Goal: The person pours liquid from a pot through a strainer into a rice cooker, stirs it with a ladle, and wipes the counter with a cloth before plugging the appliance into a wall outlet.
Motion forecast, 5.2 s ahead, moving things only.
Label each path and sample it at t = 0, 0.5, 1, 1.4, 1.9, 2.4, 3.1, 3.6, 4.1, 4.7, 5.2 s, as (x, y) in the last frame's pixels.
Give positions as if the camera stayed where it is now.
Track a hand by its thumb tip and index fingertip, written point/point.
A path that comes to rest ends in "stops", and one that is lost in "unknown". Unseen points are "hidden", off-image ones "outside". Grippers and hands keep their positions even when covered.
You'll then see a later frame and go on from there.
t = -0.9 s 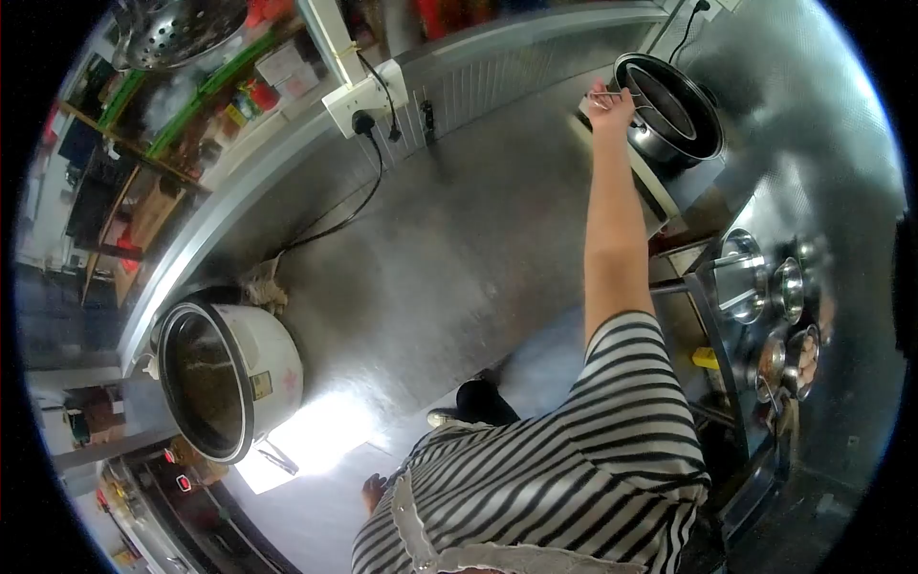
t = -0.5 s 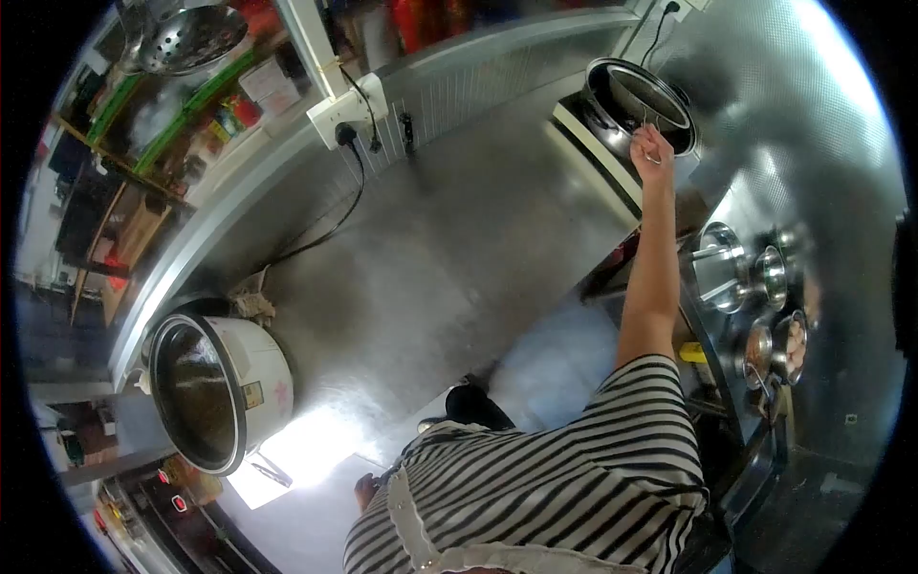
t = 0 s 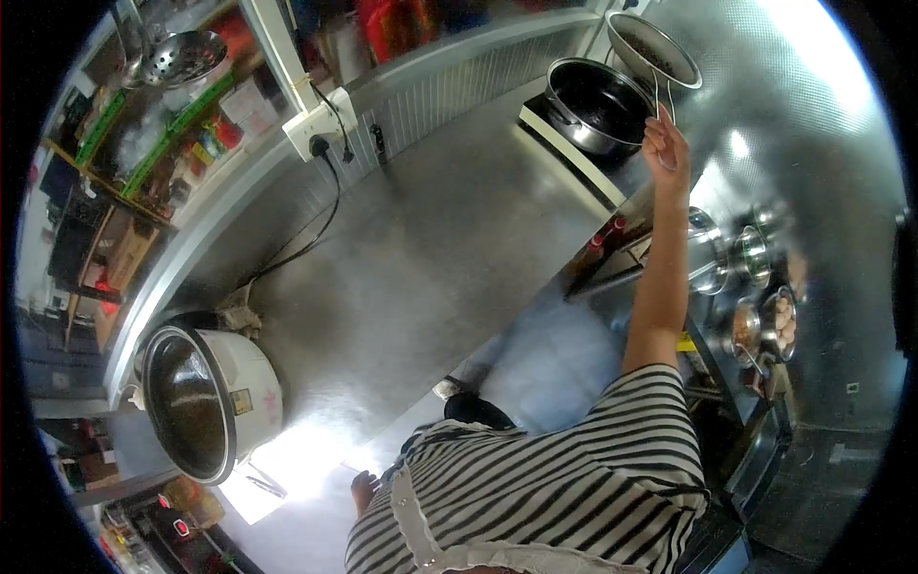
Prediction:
metal mesh strainer with wire handle: (654, 52) (628, 94) (629, 84) (636, 90) (601, 109) (338, 351) (99, 471) (88, 431) (77, 407) (70, 398) (74, 395)
steel pot with black interior and handles: (598, 109) (598, 109) (598, 109) (601, 107) (579, 144) outside (140, 556) (120, 530) hidden hidden hidden
left hand: (366, 473)/(368, 470) (356, 408)/(360, 403) (559, 102)/(558, 114) (566, 106)/(566, 116) (532, 168)/(531, 187) outside unknown
right hand: (667, 123)/(657, 106) (635, 154)/(630, 146) (654, 176)/(640, 162) (671, 189)/(657, 173) (700, 241)/(672, 217) (636, 339)/(581, 336) (219, 467)/(190, 461) (201, 449)/(175, 441) (212, 435)/(179, 425) (205, 425)/(170, 417) (205, 418)/(171, 409)

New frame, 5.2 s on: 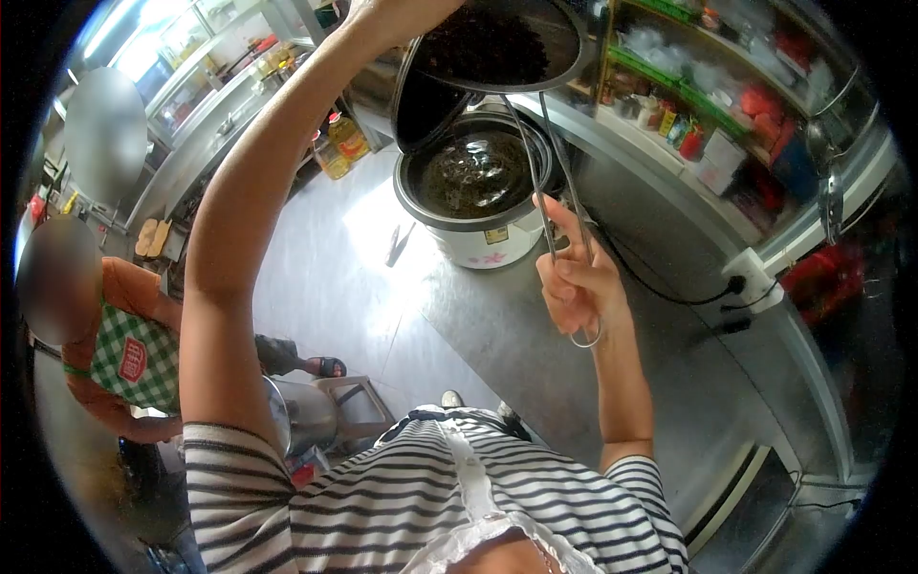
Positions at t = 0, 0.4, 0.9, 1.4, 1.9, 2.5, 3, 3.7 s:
metal mesh strainer with wire handle: (498, 44) (489, 41) (442, 62) (575, 289) (720, 549) outside (767, 535) (748, 540)
steel pot with black interior and handles: (422, 79) (348, 85) (404, 75) (556, 334) outside (775, 565) (758, 540) (736, 543)
left hand: outside outside (326, 3)/(329, 16) (448, 68)/(399, 98) (784, 555)/(773, 554) (810, 535)/(803, 538) (761, 508)/(753, 495) (504, 529)/(507, 530)
right hand: (563, 262)/(543, 201) (558, 271)/(537, 206) (528, 257)/(508, 208) (540, 532)/(539, 475) outside outside outside outside

